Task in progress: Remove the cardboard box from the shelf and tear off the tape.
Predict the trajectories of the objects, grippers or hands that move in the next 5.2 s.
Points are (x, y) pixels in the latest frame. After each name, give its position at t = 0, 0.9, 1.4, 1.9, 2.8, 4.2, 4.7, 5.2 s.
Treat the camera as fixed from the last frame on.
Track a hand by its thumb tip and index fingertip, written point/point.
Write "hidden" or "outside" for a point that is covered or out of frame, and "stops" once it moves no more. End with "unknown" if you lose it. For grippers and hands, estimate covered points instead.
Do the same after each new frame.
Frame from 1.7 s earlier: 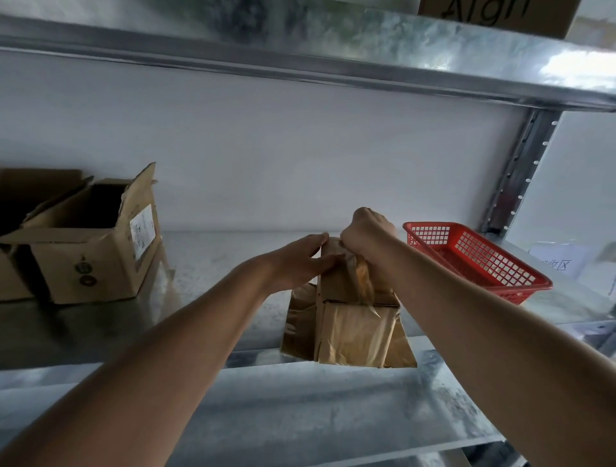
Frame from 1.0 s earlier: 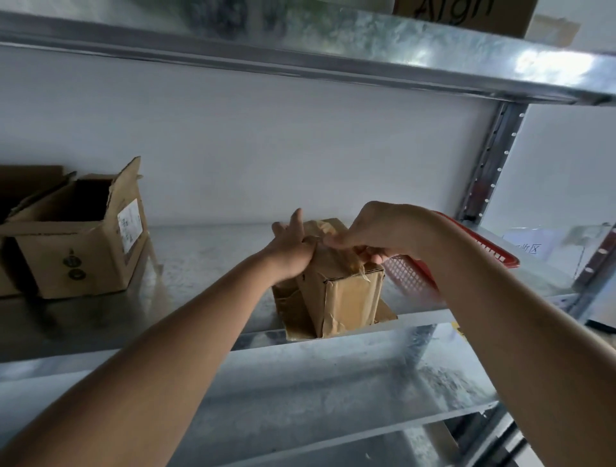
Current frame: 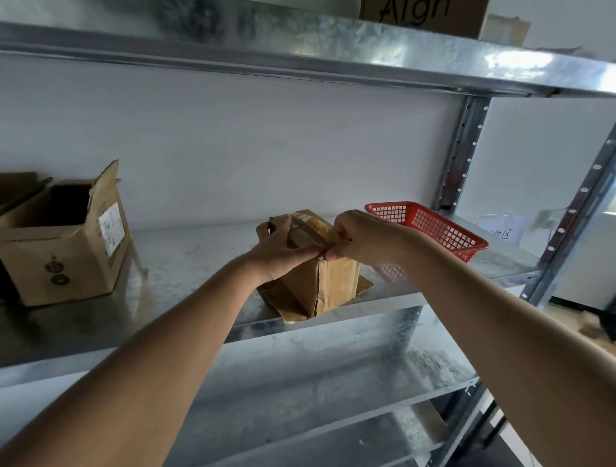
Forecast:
small cardboard box with A68 label: (316, 270) (312, 267) (312, 268) (312, 268) (313, 259) (315, 257) stops
strip of brown packing tape: (318, 231) (324, 236) (324, 237) (327, 238) (334, 239) (338, 260) (338, 261) (331, 234)
left hand: (331, 250)/(293, 216) (337, 255)/(297, 216) (336, 255)/(297, 219) (339, 262)/(296, 217) (341, 284)/(306, 224) (327, 297)/(311, 224) (324, 295)/(310, 224) (326, 289)/(313, 227)
right hand: (326, 257)/(338, 250) (348, 251)/(347, 254) (357, 255)/(345, 257) (339, 266)/(347, 258) (347, 260)/(355, 270) (337, 277)/(341, 275) (344, 270)/(336, 266) (340, 229)/(331, 225)

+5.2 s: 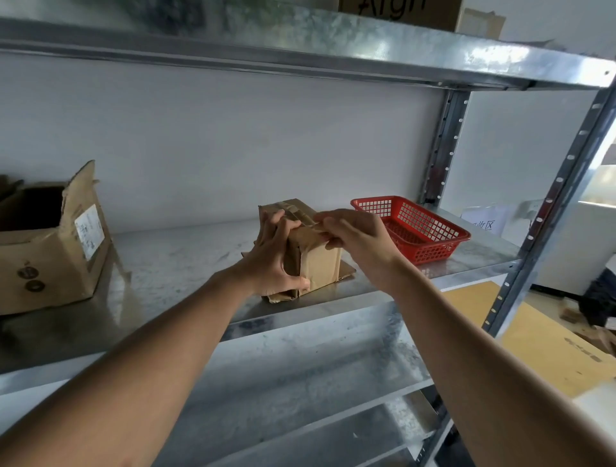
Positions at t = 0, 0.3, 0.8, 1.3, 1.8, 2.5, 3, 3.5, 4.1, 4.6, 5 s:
small cardboard box with A68 label: (303, 252) (299, 254) (311, 258) (308, 254) (309, 254) (307, 258) (303, 266) (301, 268) (303, 268) (270, 258) (263, 254)
strip of brown packing tape: (316, 229) (313, 234) (312, 204) (310, 224) (337, 196) (330, 196) (321, 196) (298, 224) (351, 202) (341, 211) (350, 218)
left hand: (313, 284)/(299, 223) (315, 259)/(302, 226) (304, 259)/(307, 228) (295, 267)/(294, 238) (292, 264)/(292, 236) (295, 251)/(286, 234) (277, 253)/(290, 232) (289, 255)/(292, 236) (312, 260)/(298, 225) (299, 262)/(298, 218) (289, 259)/(288, 215)
right hand: (324, 224)/(315, 220) (308, 247)/(309, 236) (308, 201)/(309, 198) (304, 235)/(299, 225) (355, 192)/(352, 186) (346, 184)/(342, 178) (327, 180)/(316, 178) (299, 232)/(284, 213) (353, 211)/(344, 198) (346, 224)/(331, 211) (362, 231)/(347, 212)

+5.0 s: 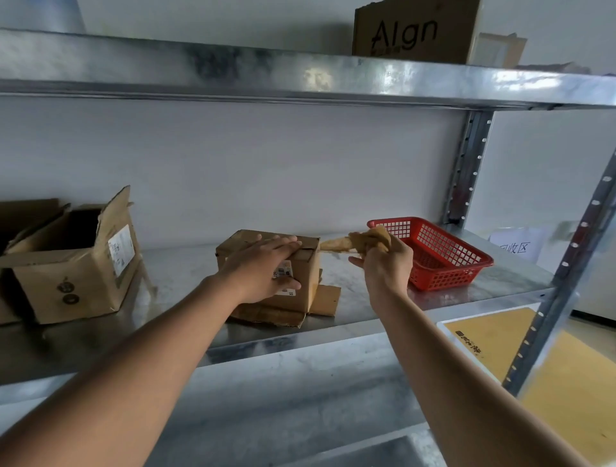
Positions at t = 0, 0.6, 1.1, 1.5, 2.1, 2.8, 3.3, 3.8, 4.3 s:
small cardboard box with A68 label: (274, 275) (271, 273) (270, 272) (270, 271) (270, 269) stops
strip of brown packing tape: (360, 242) (325, 260) (326, 269) (333, 257) (321, 280) (315, 284) (311, 291) (308, 273) (323, 255)
left hand: (300, 281)/(300, 238) (297, 278)/(297, 233) (295, 278)/(297, 235) (314, 280)/(314, 240) (304, 274)/(313, 240) (301, 274)/(310, 240) (298, 275)/(306, 239) (302, 272)/(307, 237) (304, 270)/(312, 236)
right hand: (373, 255)/(357, 236) (333, 260)/(326, 272) (336, 268)/(339, 287) (317, 263)/(324, 263) (302, 287)/(324, 282) (313, 290)/(321, 276) (311, 294)/(311, 305) (317, 271)/(314, 268) (315, 268)/(334, 244)

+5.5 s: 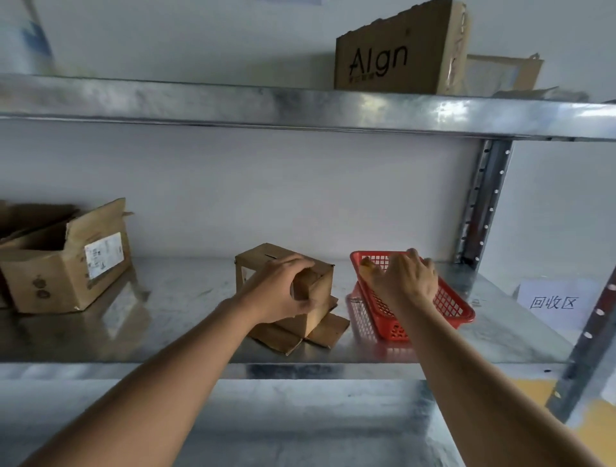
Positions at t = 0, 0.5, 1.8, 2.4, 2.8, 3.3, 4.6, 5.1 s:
small cardboard box with A68 label: (287, 294) (276, 291) (260, 283) (259, 268) (256, 254) (261, 253) (285, 272) (258, 277)
strip of brown packing tape: (369, 268) (410, 303) stops
left hand: (321, 301)/(314, 258) (314, 300)/(304, 263) (236, 251)/(223, 263) (237, 266)/(253, 252) (218, 258)/(235, 236) (247, 269)/(242, 239) (248, 244)/(209, 222) (224, 261)/(196, 221)
right hand: (373, 262)/(395, 272) (310, 263)/(308, 262) (281, 281)/(289, 254) (295, 263)/(286, 256) (294, 257)/(287, 232) (272, 271)/(292, 231) (352, 200)/(352, 199) (288, 270)/(326, 212)

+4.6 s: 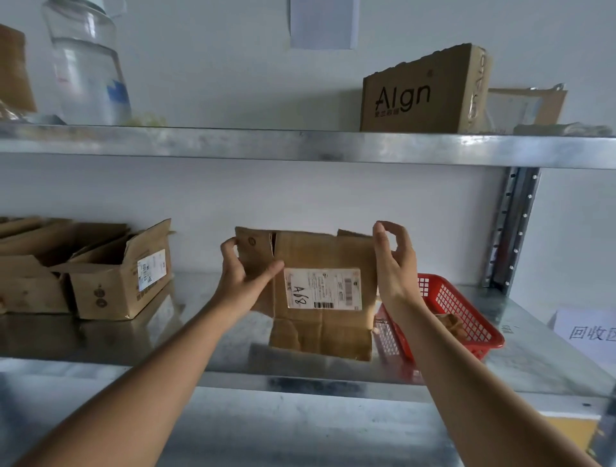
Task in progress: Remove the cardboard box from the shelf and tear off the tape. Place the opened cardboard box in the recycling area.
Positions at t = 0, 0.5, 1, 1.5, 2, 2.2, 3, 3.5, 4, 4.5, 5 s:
small cardboard box with A68 label: (316, 291) (296, 293) (306, 358) outside outside outside outside outside (595, 456) (585, 459) (577, 457)
left hand: (283, 264)/(247, 242) (261, 278)/(237, 242) (268, 363)/(252, 298) outside/(466, 432) outside outside outside outside (598, 455)/(573, 425) (598, 463)/(582, 435) (596, 463)/(579, 437)
right hand: (379, 226)/(378, 225) (319, 288)/(355, 236) (341, 357)/(372, 311) outside unknown

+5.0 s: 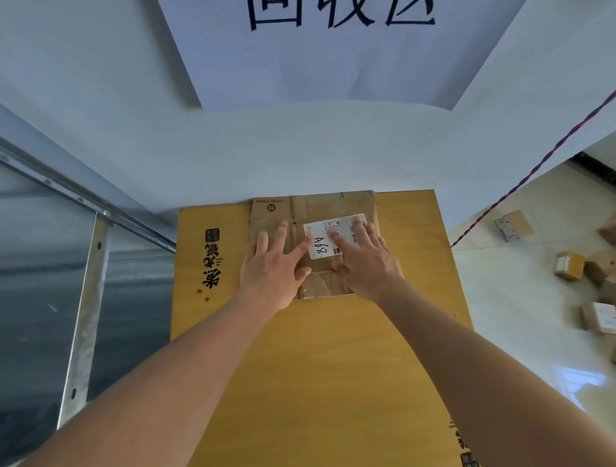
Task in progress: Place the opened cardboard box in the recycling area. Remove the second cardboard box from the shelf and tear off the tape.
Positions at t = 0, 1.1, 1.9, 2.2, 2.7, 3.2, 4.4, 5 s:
small cardboard box with A68 label: (314, 245) (299, 236) (299, 236) hidden hidden hidden hidden hidden
left hand: (310, 265)/(309, 230) (298, 444)/(278, 326) unknown
right hand: (334, 259)/(333, 224) (358, 448)/(344, 331) unknown

